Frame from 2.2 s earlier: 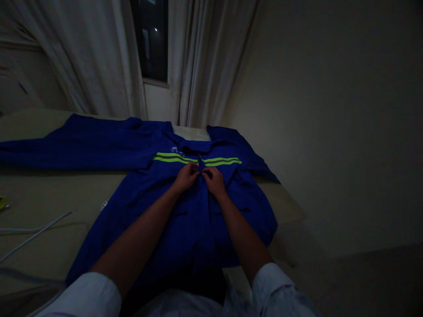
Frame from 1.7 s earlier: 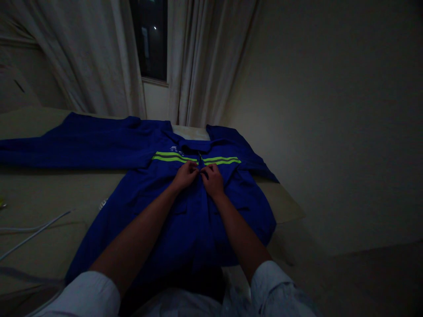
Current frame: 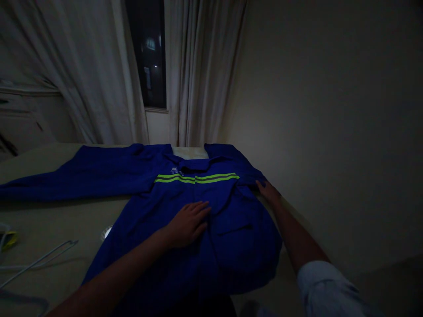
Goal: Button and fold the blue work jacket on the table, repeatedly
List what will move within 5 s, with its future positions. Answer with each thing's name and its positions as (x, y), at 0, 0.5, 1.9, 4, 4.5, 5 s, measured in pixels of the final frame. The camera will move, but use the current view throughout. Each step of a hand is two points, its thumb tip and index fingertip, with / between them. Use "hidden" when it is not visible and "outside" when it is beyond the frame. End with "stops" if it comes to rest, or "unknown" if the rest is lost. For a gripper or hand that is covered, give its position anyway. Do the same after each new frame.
blue work jacket with yellow stripes: (195, 211) (193, 212) (188, 214) (189, 218) (191, 188) (190, 182)
left hand: (202, 222)/(210, 209) (188, 205)/(193, 201) unknown
right hand: (258, 179)/(263, 181) (236, 165)/(231, 158) (226, 183)/(224, 176) (270, 257)/(271, 248) (280, 152)/(269, 152) (250, 189)/(255, 191)

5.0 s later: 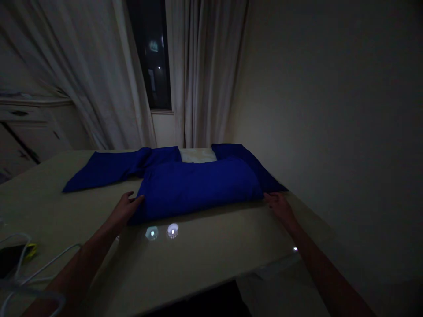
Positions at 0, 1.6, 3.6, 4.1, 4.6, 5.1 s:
blue work jacket with yellow stripes: (200, 187) (243, 233) (249, 166) stops
blue work jacket with yellow stripes: (122, 166) (122, 166) (181, 195) (187, 187) (202, 245) (195, 236)
left hand: (143, 193)/(135, 192) (171, 237)/(164, 229) (142, 186)/(134, 182) (131, 191)/(136, 188) unknown
right hand: (264, 193)/(268, 195) (288, 183)/(283, 163) (222, 182)/(221, 168) (253, 181)/(250, 177) (252, 192)/(248, 193) (216, 189)/(222, 183)

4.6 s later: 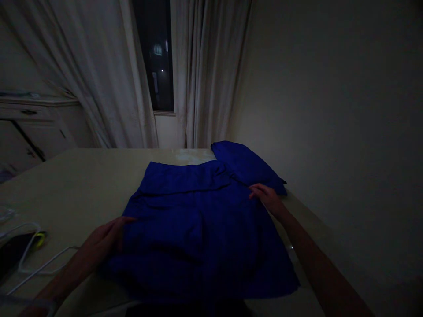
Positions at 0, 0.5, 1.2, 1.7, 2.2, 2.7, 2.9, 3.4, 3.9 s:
blue work jacket with yellow stripes: (202, 229) (196, 228) (195, 222) (193, 220) (186, 214) (192, 218) (187, 219) (183, 215) (189, 220)
right hand: (250, 188)/(246, 190) (215, 186)/(222, 182) (184, 181)/(183, 170) (175, 191)/(177, 185) (285, 160)/(285, 153) (186, 185)/(191, 178) (183, 179)/(185, 178) (190, 168)/(191, 170) (192, 208)/(196, 191)

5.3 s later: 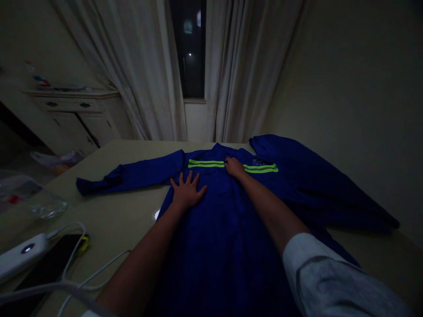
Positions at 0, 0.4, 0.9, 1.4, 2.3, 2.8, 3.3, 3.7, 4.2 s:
blue work jacket with yellow stripes: (235, 220) (234, 220) (234, 220) (233, 221) (232, 216) (228, 214) (229, 215) (234, 214) (243, 232)
left hand: (207, 186)/(199, 173) (207, 186)/(199, 173) (207, 185)/(198, 173) (207, 185)/(198, 173) (219, 173)/(219, 164) (222, 171)/(225, 163) (222, 169)/(224, 164) (225, 169)/(224, 163) (224, 175)/(228, 168)
right hand: (225, 164)/(225, 162) (226, 163)/(226, 162) (226, 161)/(224, 161) (226, 164)/(224, 164) (227, 163)/(225, 163) (228, 164)/(226, 164) (227, 170)/(227, 171) (247, 242)/(246, 244) outside

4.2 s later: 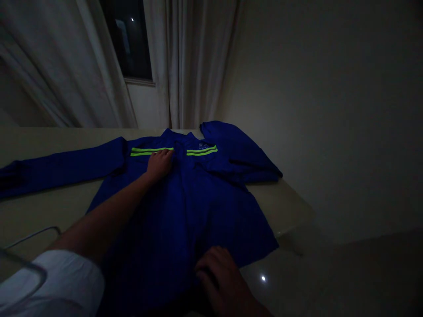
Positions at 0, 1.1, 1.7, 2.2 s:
blue work jacket with yellow stripes: (185, 201) (181, 203) (180, 207) (181, 216)
left hand: (170, 158)/(174, 151) (186, 286)/(192, 275) (182, 291)/(192, 283) (196, 310)/(205, 300)
right hand: (199, 273)/(196, 269) (198, 269)/(192, 261) (195, 260)/(195, 259) (192, 228)/(190, 222)

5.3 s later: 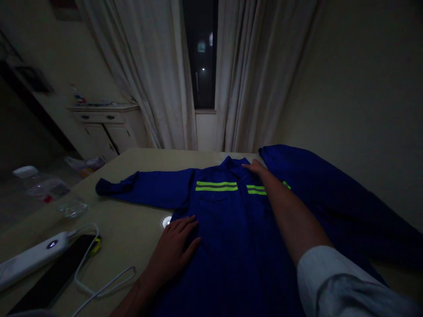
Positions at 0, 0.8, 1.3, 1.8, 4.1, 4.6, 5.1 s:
blue work jacket with yellow stripes: hidden (250, 270) (248, 264) (248, 263) (257, 270) (260, 276) (254, 271)

